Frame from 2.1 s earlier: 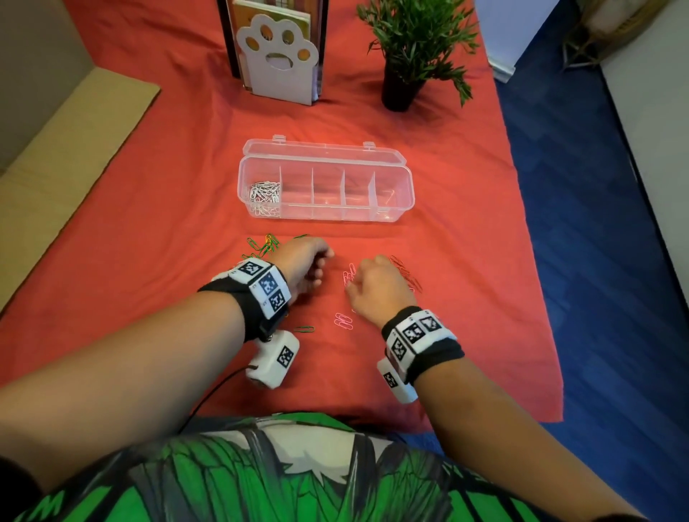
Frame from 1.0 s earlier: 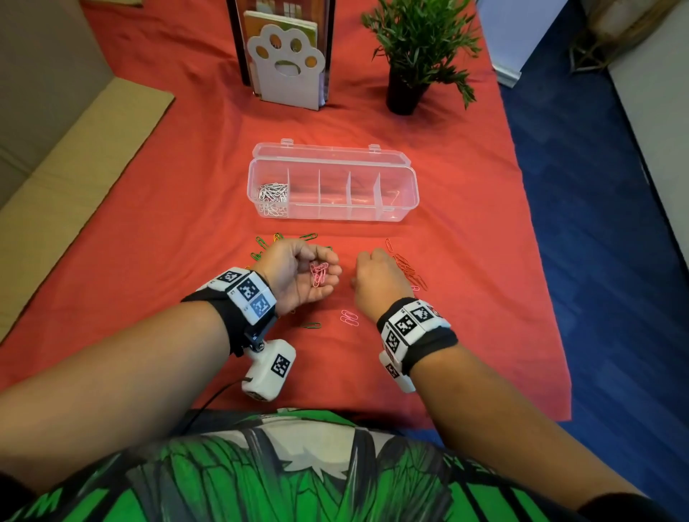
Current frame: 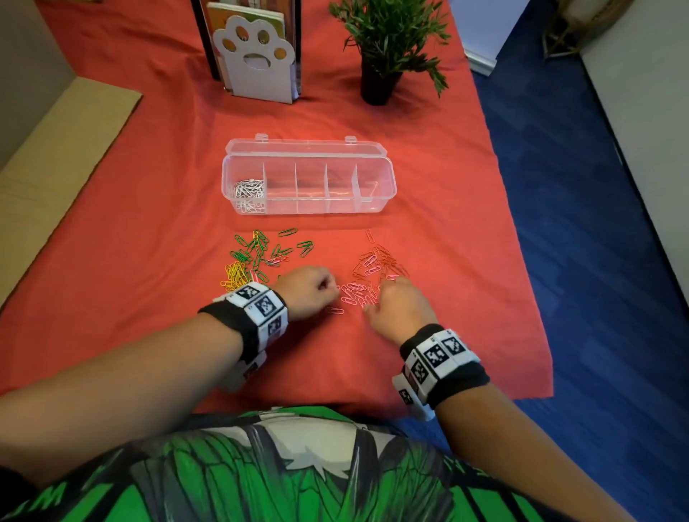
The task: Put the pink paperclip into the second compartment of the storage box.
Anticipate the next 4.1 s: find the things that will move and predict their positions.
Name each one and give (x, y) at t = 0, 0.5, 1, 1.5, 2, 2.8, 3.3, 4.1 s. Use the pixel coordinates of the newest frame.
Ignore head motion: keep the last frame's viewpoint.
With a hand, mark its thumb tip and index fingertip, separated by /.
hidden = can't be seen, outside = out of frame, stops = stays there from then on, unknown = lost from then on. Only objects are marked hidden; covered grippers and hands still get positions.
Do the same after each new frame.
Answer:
bunch of pink paperclips: (357, 294) (357, 294) (372, 259) (366, 225) (337, 189) (278, 185) stops
left hand: (335, 290)/(333, 296) (338, 304)/(333, 300) (334, 309)/(329, 298) (287, 218)/(295, 220) (263, 148)/(260, 143) (295, 243)/(300, 236) (347, 292)/(352, 283) (273, 257)/(282, 250)
right hand: (368, 305)/(384, 295) (357, 275)/(356, 274) (375, 232)/(356, 241) (363, 212)/(347, 207) (345, 190)/(324, 179) (363, 200)/(347, 193) (389, 279)/(388, 259) (356, 259)/(335, 253)

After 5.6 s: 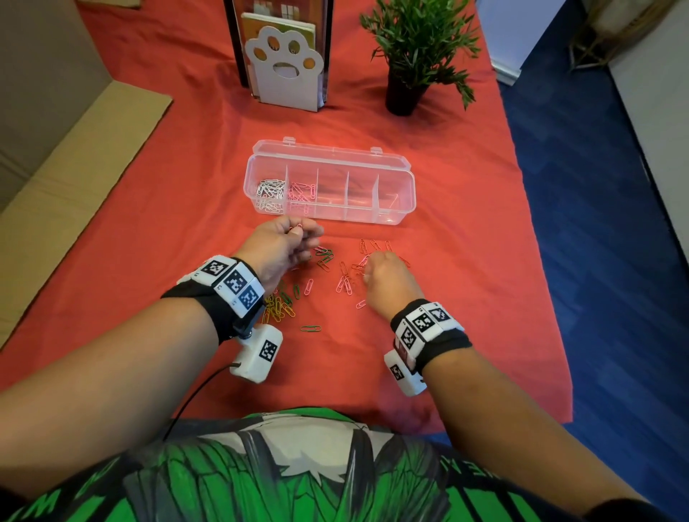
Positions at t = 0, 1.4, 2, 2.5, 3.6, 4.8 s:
bunch of pink paperclips: (298, 228) hidden hidden (310, 259) hidden hidden
left hand: (301, 233)/(317, 227) (316, 239)/(320, 242) (311, 245)/(308, 248) (322, 245)/(333, 248) (351, 285)/(351, 290) (361, 293)/(354, 288)
right hand: (371, 276)/(369, 270) (353, 273)/(352, 277) (354, 268)/(346, 268) (373, 254)/(361, 255) (397, 292)/(396, 295) (394, 295)/(389, 287)

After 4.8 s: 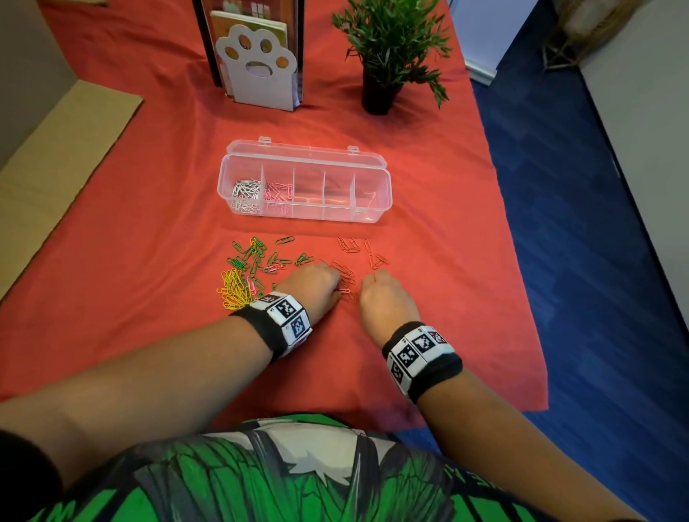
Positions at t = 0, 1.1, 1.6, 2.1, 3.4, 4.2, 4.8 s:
left hand: (340, 291)/(334, 287) (239, 259)/(239, 266) (244, 283)/(241, 278) (232, 259)/(231, 251) (227, 281)/(237, 273) (250, 286)/(244, 283) (263, 262)/(255, 267)
right hand: (373, 293)/(369, 285) (312, 253)/(309, 251) (291, 261)/(274, 263) (286, 271)/(281, 265) (289, 258)/(287, 253) (297, 250)/(288, 249) (321, 257)/(311, 246)

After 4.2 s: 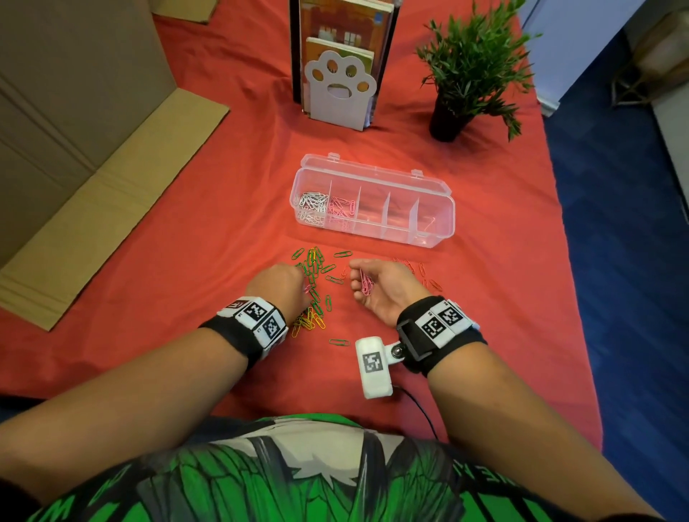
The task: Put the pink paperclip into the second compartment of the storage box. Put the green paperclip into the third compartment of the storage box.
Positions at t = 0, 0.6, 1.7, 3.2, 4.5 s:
bunch of pink paperclips: (366, 284) (389, 290) (397, 194) hidden hidden
bunch of green paperclips: hidden hidden hidden (350, 253) (370, 257)
left hand: (306, 295)/(300, 290) (328, 275)/(319, 278) (320, 182)/(331, 169) (281, 255)/(289, 249) (293, 250)/(298, 247)
right hand: (357, 266)/(349, 264) (379, 277)/(373, 265) (397, 208)/(379, 190) (347, 249)/(338, 246) (368, 245)/(360, 242)

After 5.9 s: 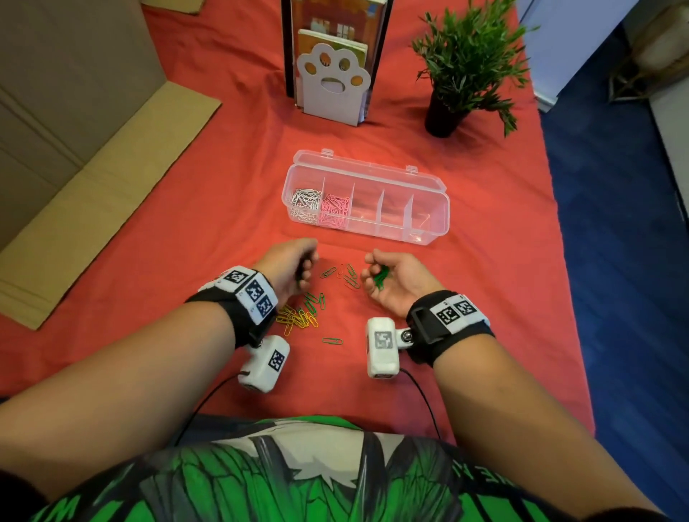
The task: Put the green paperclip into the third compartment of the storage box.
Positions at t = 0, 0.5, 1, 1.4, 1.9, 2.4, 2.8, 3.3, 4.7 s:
bunch of green paperclips: (381, 277) (373, 269) (366, 262) (361, 295) (358, 290) (355, 285) (353, 281) (373, 272) (382, 199)
bunch of green paperclips: (300, 269) (289, 261) (277, 252) (274, 259) (272, 267) (269, 274) (272, 270) (276, 264) (366, 209)
left hand: (316, 242)/(317, 257) (328, 269)/(319, 267) (278, 234)/(296, 234) (302, 257)/(310, 245) (288, 242)/(287, 247) (285, 248)/(288, 261) (280, 289)/(290, 279) (286, 252)/(287, 253) (317, 212)/(324, 202)
right hand: (371, 255)/(367, 259) (355, 274)/(357, 262) (362, 259)/(357, 245) (336, 277)/(334, 278) (323, 292)/(326, 278) (326, 291)/(329, 281) (345, 267)/(350, 271) (373, 255)/(379, 266) (393, 189)/(381, 172)

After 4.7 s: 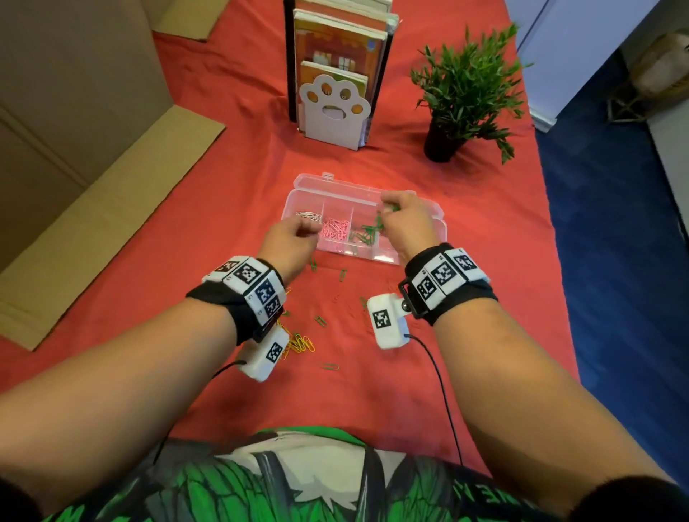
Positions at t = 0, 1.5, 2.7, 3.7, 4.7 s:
bunch of green paperclips: (379, 225) (361, 237) stops
left hand: (314, 239)/(321, 228) (309, 322)/(312, 315) (310, 322)/(311, 316) (319, 262)/(316, 250) (268, 281)/(280, 276)
right hand: (390, 217)/(379, 200) (351, 275)/(350, 278) (361, 297)/(352, 286) (357, 339)/(347, 333) (331, 340)/(321, 335)

